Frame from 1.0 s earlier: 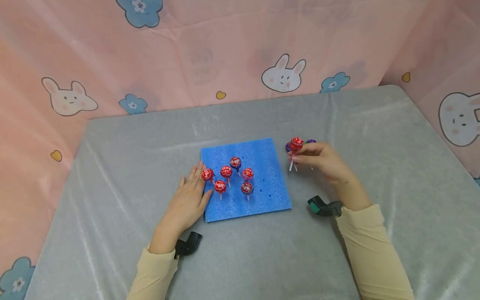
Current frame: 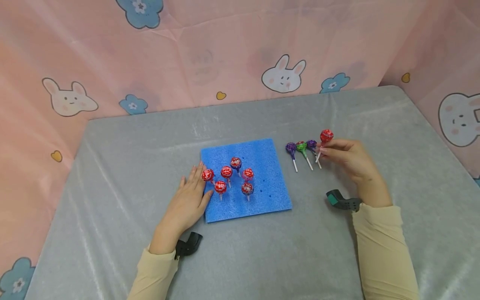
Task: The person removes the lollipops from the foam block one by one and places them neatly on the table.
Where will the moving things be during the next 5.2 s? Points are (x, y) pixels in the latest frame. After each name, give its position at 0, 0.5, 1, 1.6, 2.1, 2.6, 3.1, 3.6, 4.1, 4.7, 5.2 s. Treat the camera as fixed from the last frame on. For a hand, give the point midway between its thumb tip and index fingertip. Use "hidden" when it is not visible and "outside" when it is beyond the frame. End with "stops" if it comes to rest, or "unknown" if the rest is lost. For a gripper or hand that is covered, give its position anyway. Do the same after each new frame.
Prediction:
red lollipop: (325, 138) (329, 139) (328, 143) (325, 144) (322, 146) stops
right hand: (325, 150) (329, 149) (332, 153) (332, 153) (329, 153) (330, 155) (329, 155) (332, 148) (320, 144) (300, 152) (286, 165)

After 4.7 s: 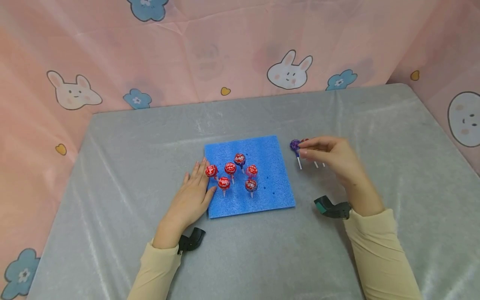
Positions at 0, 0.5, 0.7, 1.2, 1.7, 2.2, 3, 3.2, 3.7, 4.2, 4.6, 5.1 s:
purple and red lollipop: (251, 187) (251, 187) (251, 187) (251, 187) (251, 187) (250, 189) (250, 190) (250, 188) (253, 183) (259, 177) (264, 173) (269, 170)
right hand: (305, 150) (290, 162) (285, 168) (270, 180) (263, 190) (259, 196) (259, 196) (260, 195) (262, 192) (267, 187) (271, 182) (274, 178)

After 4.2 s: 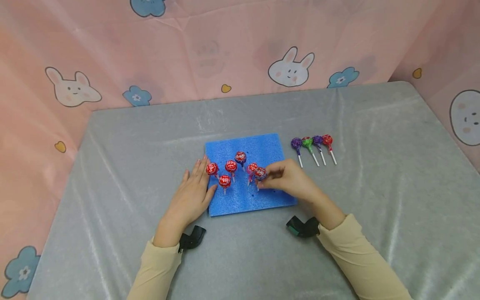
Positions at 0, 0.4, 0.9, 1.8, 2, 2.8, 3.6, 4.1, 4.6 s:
purple and red lollipop: (260, 176) (265, 172) (270, 169) (283, 158) (288, 154) (314, 138) (341, 130) (349, 129) (348, 131)
right hand: (268, 186) (272, 181) (275, 177) (284, 166) (289, 163) (311, 150) (334, 142) (341, 140) (344, 143)

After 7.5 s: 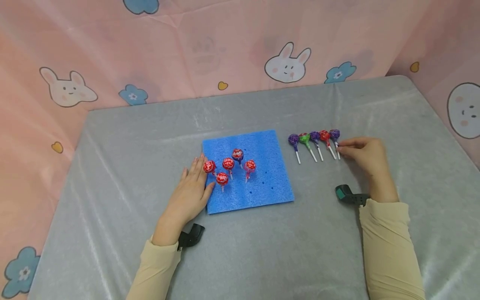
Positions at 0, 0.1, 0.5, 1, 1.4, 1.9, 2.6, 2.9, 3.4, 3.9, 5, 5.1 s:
pink lollipop: (250, 168) (250, 168) (250, 168) (250, 168) (250, 168) (250, 168) (250, 170) (250, 173) (253, 169) (253, 167) (260, 163) (263, 164)
right hand: (345, 147) (346, 146) (344, 139) (310, 143) (279, 159) (260, 172) (256, 178) (256, 179) (258, 176) (258, 174) (264, 171) (268, 172)

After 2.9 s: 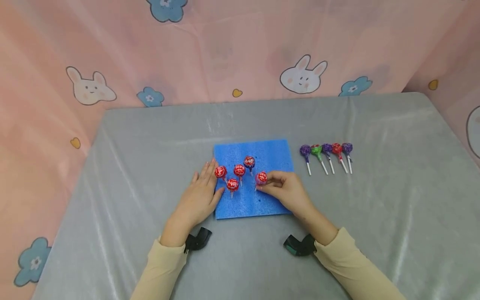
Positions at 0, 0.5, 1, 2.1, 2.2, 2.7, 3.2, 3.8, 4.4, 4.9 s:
pink lollipop: (261, 180) (263, 176) (264, 175) (272, 171) (275, 172) (305, 167) (322, 170) (320, 173) stops
right hand: (266, 186) (268, 184) (268, 182) (275, 179) (279, 180) (309, 175) (327, 178) (326, 181) (326, 182) (328, 184)

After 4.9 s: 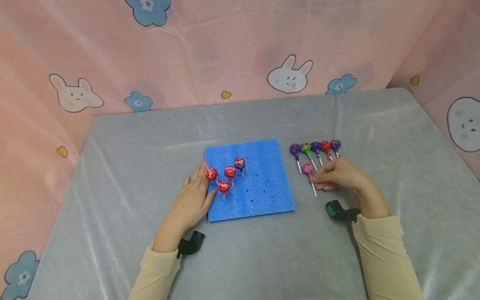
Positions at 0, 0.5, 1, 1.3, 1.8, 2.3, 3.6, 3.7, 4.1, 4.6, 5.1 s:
purple and red lollipop: (240, 164) (240, 164) (240, 164) (240, 164) (240, 164) (240, 165) (243, 161) (244, 159) (250, 156) (262, 149) (278, 142)
right hand: (318, 181) (321, 177) (310, 165) (291, 160) (262, 161) (252, 161) (251, 160) (252, 160) (257, 156) (270, 151) (285, 142)

